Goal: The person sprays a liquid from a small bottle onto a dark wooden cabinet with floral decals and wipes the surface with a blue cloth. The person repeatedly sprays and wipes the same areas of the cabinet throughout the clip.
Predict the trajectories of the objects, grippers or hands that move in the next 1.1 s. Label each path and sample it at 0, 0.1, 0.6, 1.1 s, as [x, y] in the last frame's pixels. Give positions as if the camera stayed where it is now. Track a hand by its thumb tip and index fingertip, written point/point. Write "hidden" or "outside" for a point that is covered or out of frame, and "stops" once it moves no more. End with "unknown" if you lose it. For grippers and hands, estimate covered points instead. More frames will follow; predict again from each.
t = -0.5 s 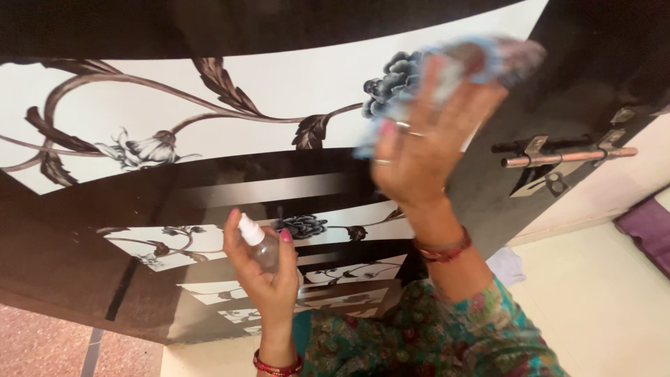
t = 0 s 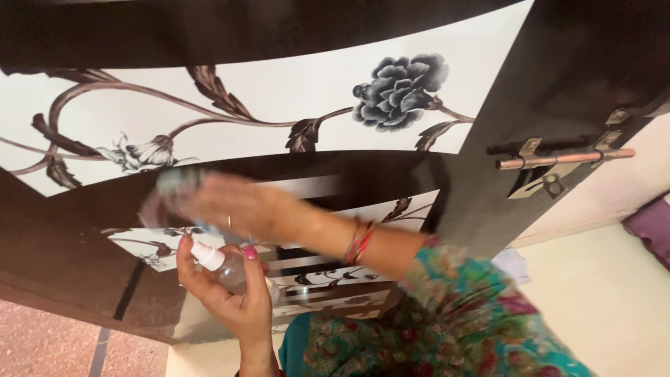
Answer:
small clear spray bottle: [227, 267] [232, 259] [253, 225] [239, 249]
blue patterned cloth: [186, 204] [185, 158] [516, 118] hidden
left hand: [252, 252]/[187, 240] [256, 244]/[193, 231] [275, 212]/[225, 189] [264, 236]/[214, 213]
right hand: [216, 217]/[172, 206] [223, 175]/[190, 158] [452, 107]/[553, 75] unknown

